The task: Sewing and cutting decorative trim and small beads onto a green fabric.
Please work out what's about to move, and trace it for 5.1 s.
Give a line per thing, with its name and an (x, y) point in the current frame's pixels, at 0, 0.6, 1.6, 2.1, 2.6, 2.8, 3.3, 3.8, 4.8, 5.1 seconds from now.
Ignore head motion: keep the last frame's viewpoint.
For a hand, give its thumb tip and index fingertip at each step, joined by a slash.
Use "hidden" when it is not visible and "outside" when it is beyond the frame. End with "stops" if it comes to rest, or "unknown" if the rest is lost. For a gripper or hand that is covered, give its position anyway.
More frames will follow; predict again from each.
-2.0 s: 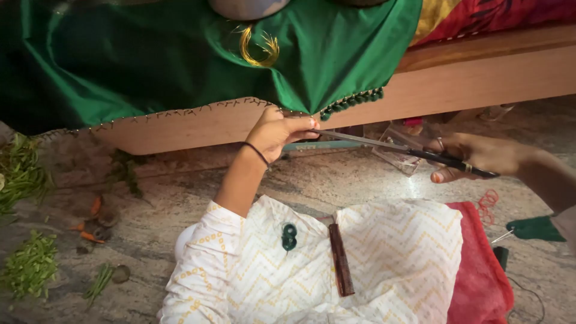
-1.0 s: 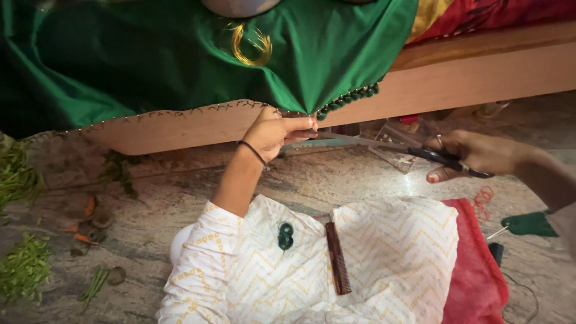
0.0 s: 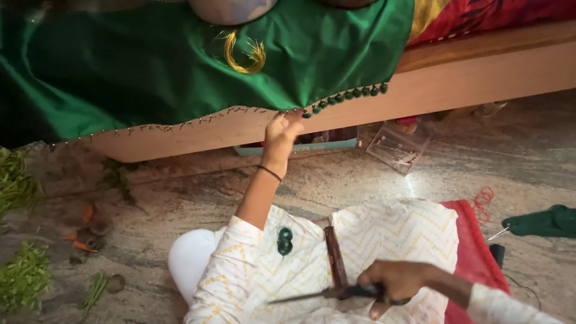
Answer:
black-handled scissors: (344, 293) (345, 310) (356, 313) stops
brown comb: (336, 257) (336, 257) (336, 257) (336, 257) (336, 257) (336, 257) (336, 257) (339, 248) (480, 261) (502, 270)
dark green thread bundle with needle: (284, 241) (284, 241) (284, 241) (284, 241) (282, 238) (289, 239) (316, 249) (360, 236) (514, 238) (511, 239)
green silk fabric with beaded trim: (203, 66) (209, 70) (207, 80) (126, 127) stops
left hand: (299, 123)/(301, 110) (304, 116)/(307, 113) (310, 125)/(309, 118) (282, 223)/(287, 218) (276, 219)/(281, 215) (268, 211)/(272, 205) (326, 244)/(329, 235) (349, 219)/(353, 217) (436, 245)/(443, 244) (432, 246)/(436, 246)
right hand: (374, 317)/(376, 295) outside/(379, 316) (332, 297)/(329, 294) (310, 259)/(302, 258) (301, 259)/(292, 255) (300, 260)/(297, 259) (343, 224)/(339, 222) (335, 263)/(341, 247) (470, 276)/(472, 270) (495, 266)/(496, 260)

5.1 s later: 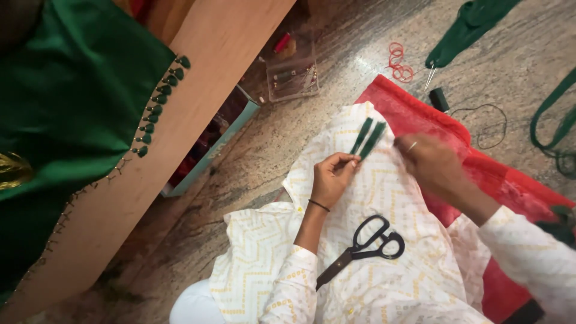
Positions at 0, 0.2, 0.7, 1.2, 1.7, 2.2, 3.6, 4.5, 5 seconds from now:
brown comb: (403, 149) (399, 119) (393, 144) (406, 181) (326, 195) (298, 214) (192, 265) stops
dark green thread bundle with needle: (367, 139) (366, 143) (348, 150) (342, 188) (316, 169) (280, 207) (112, 226) (50, 215) (34, 219)
green silk fabric with beaded trim: (63, 135) (63, 135) (63, 135) (63, 135) (63, 135) (63, 135) (63, 135) outside outside
left hand: (354, 161)/(358, 158) (357, 168)/(359, 164) (342, 168)/(343, 162) (353, 182)/(342, 165) (245, 272)/(213, 271) (237, 272)/(208, 268) (111, 279)/(100, 282) (94, 178)/(84, 173) (82, 189)/(87, 183)
right hand: (406, 142)/(405, 133) (406, 139)/(406, 133) (410, 155)/(405, 151) (361, 175)/(355, 170) (342, 174)/(334, 170) (327, 209)/(309, 199) (171, 209)/(172, 200) (101, 187)/(91, 179) (86, 190)/(80, 185)

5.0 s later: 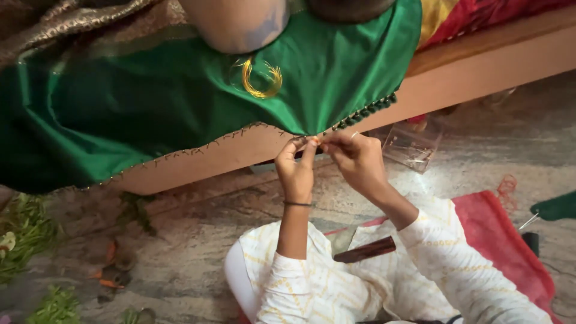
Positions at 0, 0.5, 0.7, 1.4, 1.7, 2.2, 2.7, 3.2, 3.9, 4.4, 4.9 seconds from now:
dark green thread bundle with needle: (322, 148) (324, 149) (326, 148) (325, 149) (325, 151) (327, 152) (327, 152) (331, 164) (327, 155) (334, 173) (327, 176)
left hand: (313, 141)/(315, 139) (316, 147)/(314, 145) (316, 148)/(313, 148) stops

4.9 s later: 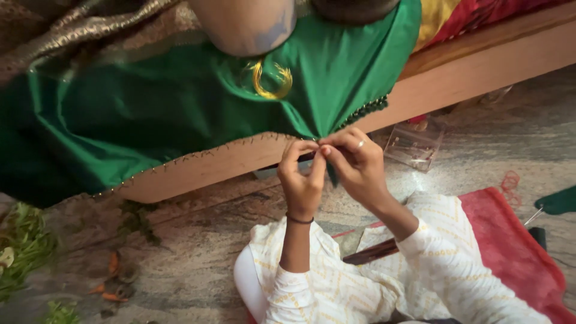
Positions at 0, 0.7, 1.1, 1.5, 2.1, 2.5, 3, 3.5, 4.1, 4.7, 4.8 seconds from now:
dark green thread bundle with needle: (332, 173) (334, 150) (336, 166) (336, 160) (342, 163) (333, 123) (334, 112) (328, 160) (320, 152) (328, 150) (328, 163)
left hand: (320, 150)/(317, 149) (331, 139)/(337, 134) (327, 143)/(337, 138) (330, 140)/(341, 134) (327, 148)/(339, 140) (330, 139)/(341, 141) (334, 142)/(342, 138) (317, 150)/(310, 158) (316, 151)/(308, 162) (321, 142)/(318, 140) (319, 142)/(319, 141)
right hand: (327, 147)/(326, 143) (337, 125)/(336, 123) (337, 128)/(336, 127) (346, 128)/(341, 127) (344, 124)/(342, 121) (355, 82)/(351, 76) (354, 51)/(353, 45) (357, 168)/(358, 170) (336, 138)/(330, 142) (330, 155)/(320, 155) (330, 155)/(321, 155)

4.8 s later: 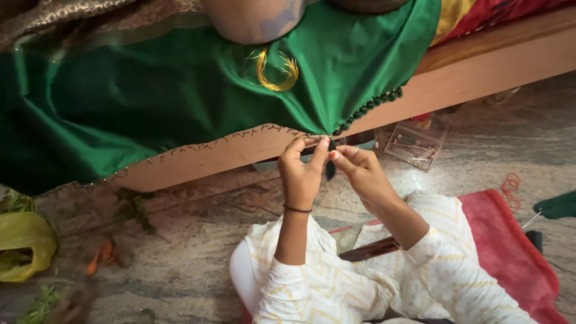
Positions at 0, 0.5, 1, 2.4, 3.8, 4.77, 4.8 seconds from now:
brown comb: (370, 250) (370, 250) (370, 250) (370, 250) (370, 250) (395, 154) (393, 156)
dark green thread bundle with needle: (331, 162) (334, 157) (334, 161) (330, 162) (341, 151) (328, 155) (329, 154)
left hand: (324, 140)/(324, 139) (327, 148)/(326, 148) (325, 140)/(337, 140) (319, 145)/(331, 143) (337, 141)/(343, 136) (328, 132)/(336, 131) (328, 131)/(336, 131)
right hand: (333, 153)/(325, 153) (332, 154)/(322, 156) (341, 157)/(330, 161) (338, 187)/(335, 196) (339, 153)/(332, 153) (383, 156)/(376, 141) (379, 159)/(371, 146)

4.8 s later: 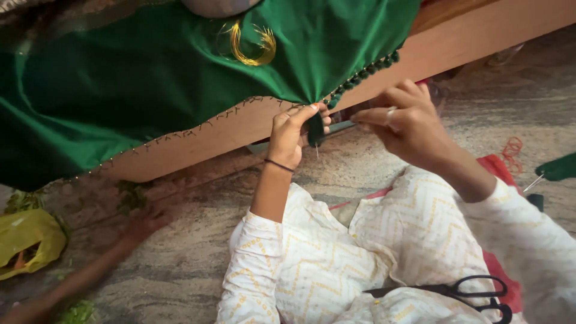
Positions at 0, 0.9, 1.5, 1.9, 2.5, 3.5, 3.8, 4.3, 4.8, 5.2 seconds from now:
brown comb: (364, 121) (370, 123) (384, 219) (326, 200) stops
dark green thread bundle with needle: (315, 130) (318, 122) (317, 132) (319, 128) (322, 121) (311, 115) (311, 114) (312, 111) (314, 105) (308, 107)
green silk fabric with beaded trim: (202, 67) (200, 63) (200, 61) (198, 65) (191, 69) (179, 68) (187, 67) (188, 64) (194, 54) (182, 62)
left hand: (312, 106)/(321, 106) (316, 109)/(322, 106) (317, 120)/(325, 122) (321, 130)/(326, 129) (320, 120)/(327, 117) (316, 120)/(315, 116) (314, 120)/(313, 116) (315, 118)/(318, 114) (317, 113)/(320, 110) (311, 113)/(315, 112)
right hand: (362, 129)/(353, 117) (354, 110)/(344, 112) (374, 215)/(368, 214) (330, 119)/(323, 118) (322, 134)/(310, 134) (223, 47)/(207, 33) (266, 43)/(258, 32) unknown

